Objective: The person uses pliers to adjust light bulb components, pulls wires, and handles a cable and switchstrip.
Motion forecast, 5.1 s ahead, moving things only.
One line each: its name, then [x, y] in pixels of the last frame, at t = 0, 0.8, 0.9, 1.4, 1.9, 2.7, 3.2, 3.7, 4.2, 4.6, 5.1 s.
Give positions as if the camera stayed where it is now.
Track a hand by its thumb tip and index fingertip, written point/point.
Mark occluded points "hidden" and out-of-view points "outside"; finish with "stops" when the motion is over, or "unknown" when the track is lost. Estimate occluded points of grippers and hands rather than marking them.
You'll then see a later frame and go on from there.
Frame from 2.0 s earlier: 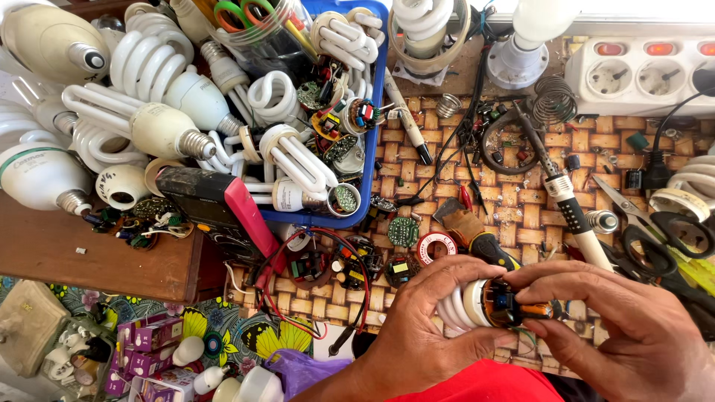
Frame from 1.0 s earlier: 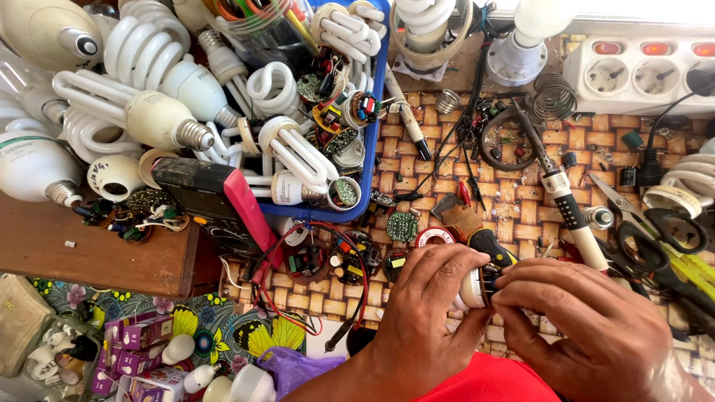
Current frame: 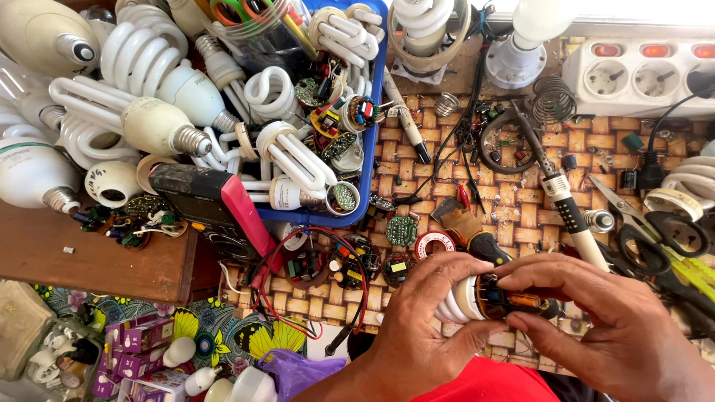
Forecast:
white spiral bulb with exposed circuit board: [473, 299] [462, 291] [454, 282] [477, 265] [537, 295] [502, 304] [488, 323] [488, 335] [490, 340] [488, 338] [484, 334]
black-handled needle-nose pliers: [628, 268] [628, 268] [628, 268] [628, 268] [640, 286] [673, 286] [574, 311] [554, 307] [557, 314] stops
left hand: [503, 324]/[489, 268] [498, 315]/[483, 260] [490, 302]/[474, 251] [512, 294]/[494, 243] [568, 331]/[549, 272] [541, 337]/[516, 277] [524, 341]/[496, 293] [525, 355]/[503, 310] stops
right hand: [518, 327]/[503, 287] [567, 306]/[546, 276] [617, 253]/[604, 231] [653, 270]/[650, 261] [654, 300]/[671, 285] [656, 306]/[655, 268] [518, 359]/[523, 289] [513, 349]/[500, 300] [511, 358]/[500, 308] [509, 356]/[503, 308] [507, 352]/[504, 304]

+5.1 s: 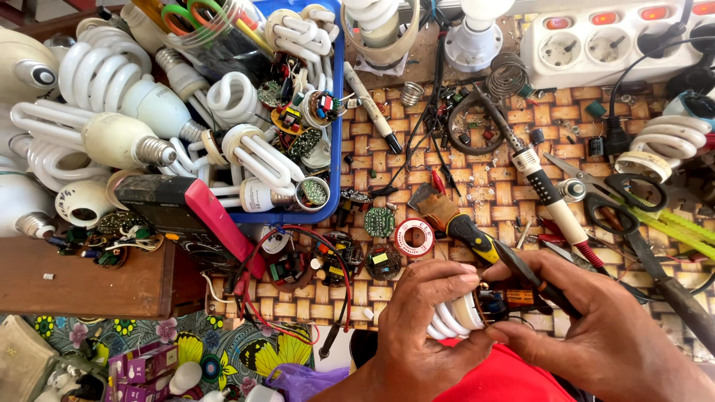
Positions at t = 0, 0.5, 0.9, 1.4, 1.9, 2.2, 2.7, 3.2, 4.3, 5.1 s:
white spiral bulb with exposed circuit board: [465, 312] [463, 317] [446, 311] [447, 303] [445, 300] [441, 298] [453, 300] [453, 300] [455, 299] [459, 301]
black-handled needle-nose pliers: [537, 285] [536, 291] [541, 297] [573, 310] [587, 312] [566, 307] [535, 305] [529, 297] [523, 303] [593, 234]
left hand: [498, 325]/[472, 283] [498, 331]/[467, 288] [482, 327]/[449, 277] [460, 324]/[461, 275] [482, 320]/[455, 271] [480, 319]/[453, 272] [475, 321]/[466, 281] [465, 305]/[463, 277] [474, 314]/[466, 282] [461, 298]/[459, 275]
right hand: [492, 329]/[485, 281] [493, 336]/[484, 284] [498, 345]/[482, 277] [519, 317]/[511, 295] [522, 328]/[527, 268] [517, 335]/[506, 264] [491, 330]/[471, 276] [491, 323]/[473, 274] [493, 326]/[471, 291] [546, 273]/[549, 233]

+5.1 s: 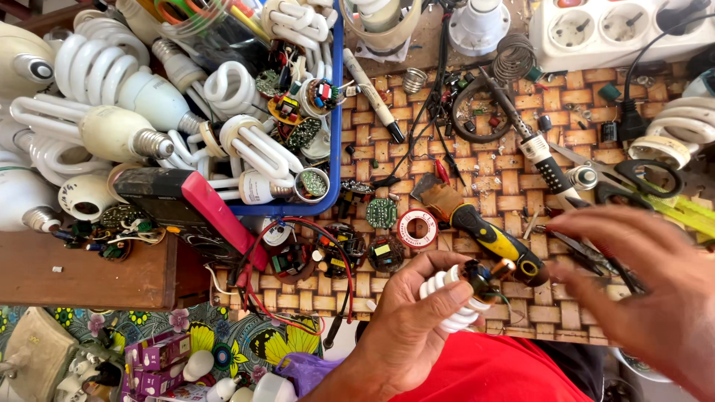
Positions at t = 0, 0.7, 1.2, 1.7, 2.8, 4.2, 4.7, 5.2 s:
white spiral bulb with exposed circuit board: [461, 293] [482, 318] [490, 331] [488, 330] [488, 322] [493, 313] [527, 335] [520, 323]
left hand: [463, 289]/[462, 266] [505, 355]/[491, 294] [511, 374]/[497, 302] [514, 370]/[498, 296] [519, 364]/[500, 291] [490, 337]/[510, 285] [540, 377]/[534, 316] [542, 362]/[533, 296]
right hand: [551, 264]/[555, 222] [519, 353]/[504, 303] [539, 381]/[518, 324] [528, 359]/[515, 312] [531, 349]/[523, 304] [533, 338]/[528, 298] [555, 358]/[550, 310] [556, 353]/[537, 304]

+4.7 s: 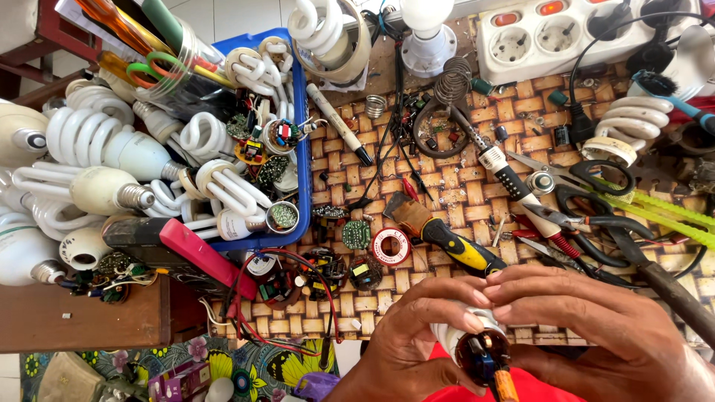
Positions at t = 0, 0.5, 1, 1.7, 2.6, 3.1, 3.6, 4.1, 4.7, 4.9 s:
white spiral bulb with exposed circuit board: [474, 344] [469, 333] [466, 324] [473, 331] [464, 331] [433, 306] [431, 311] [422, 305] [424, 316] [430, 321]
black-handled needle-nose pliers: [572, 222] [572, 222] [572, 222] [572, 222] [572, 222] [572, 222] [582, 222] [640, 234] [563, 226] [552, 230]
left hand: [478, 385]/[474, 326] [480, 371]/[469, 308] [481, 362]/[469, 295] [485, 368]/[472, 301] [485, 372]/[468, 301] [458, 332]/[434, 277] [458, 340]/[437, 283] [436, 332]/[426, 274] [458, 340]/[426, 286] [468, 336]/[432, 287]
right hand: [507, 364]/[498, 318] [512, 358]/[490, 312] [507, 349]/[494, 303] [514, 350]/[501, 309] [502, 351]/[494, 310] [642, 217]/[643, 212] [601, 222]/[592, 210] [650, 258]/[646, 250] [556, 240]/[579, 224] [554, 326]/[531, 257]

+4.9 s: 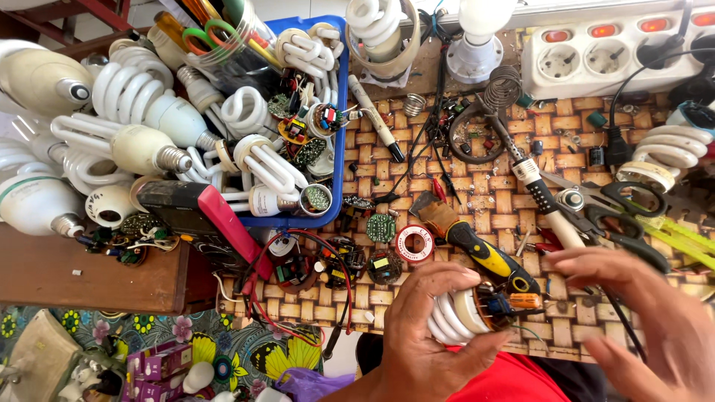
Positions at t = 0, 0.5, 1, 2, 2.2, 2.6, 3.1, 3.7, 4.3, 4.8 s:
white spiral bulb with exposed circuit board: [468, 313] [490, 329] [487, 333] [487, 339] [488, 341] [488, 343] [486, 343] [484, 338] [457, 307] [472, 305]
black-handled needle-nose pliers: [601, 236] [601, 236] [601, 236] [601, 236] [601, 236] [601, 236] [601, 236] [601, 236] [601, 236] [605, 251]
left hand: [507, 331]/[473, 281] [519, 341]/[494, 296] [518, 352]/[490, 306] [514, 356]/[494, 312] [514, 359]/[495, 313] [520, 368]/[496, 316] [516, 369]/[495, 314] [514, 365]/[491, 312] [492, 332]/[471, 280] [482, 330]/[481, 277]
right hand: [584, 335]/[563, 267] [526, 352]/[507, 287] [521, 360]/[508, 296] [514, 363]/[507, 301] [518, 359]/[508, 303] [510, 365]/[506, 309] [510, 362]/[505, 310] [510, 366]/[508, 307] [638, 250]/[634, 238] [633, 258]/[626, 232]

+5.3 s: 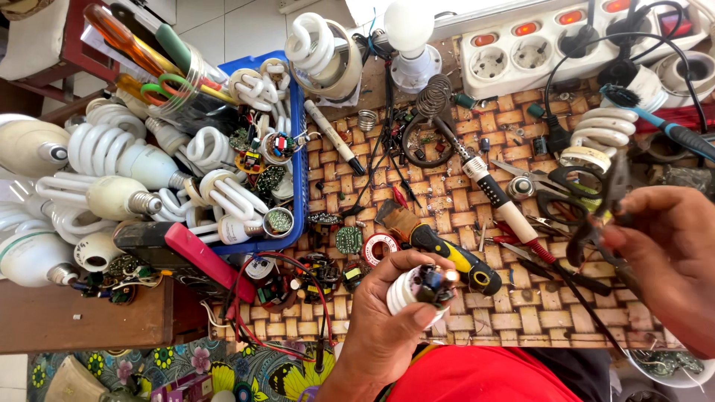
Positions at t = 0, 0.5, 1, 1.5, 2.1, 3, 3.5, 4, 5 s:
white spiral bulb with exposed circuit board: [418, 294] [399, 290] [399, 290] [404, 296] [403, 297] [411, 301] stops
black-handled needle-nose pliers: [604, 214] [565, 254] [500, 276] [501, 287] [501, 290] [500, 296] [493, 294] stops
left hand: [433, 309]/[430, 264] [435, 299]/[396, 263] [426, 297]/[393, 268] [425, 302]/[399, 272] [428, 307]/[399, 271] [435, 312]/[411, 275] [434, 310]/[405, 277] [431, 306]/[400, 275] [425, 307]/[404, 282]
right hand: [613, 235]/[633, 210] [576, 278]/[563, 270] [499, 298]/[514, 274] [489, 304]/[522, 302] [494, 302]/[537, 303] [505, 313]/[533, 291] [486, 313]/[523, 308] [492, 318]/[522, 307] [485, 312]/[524, 315]

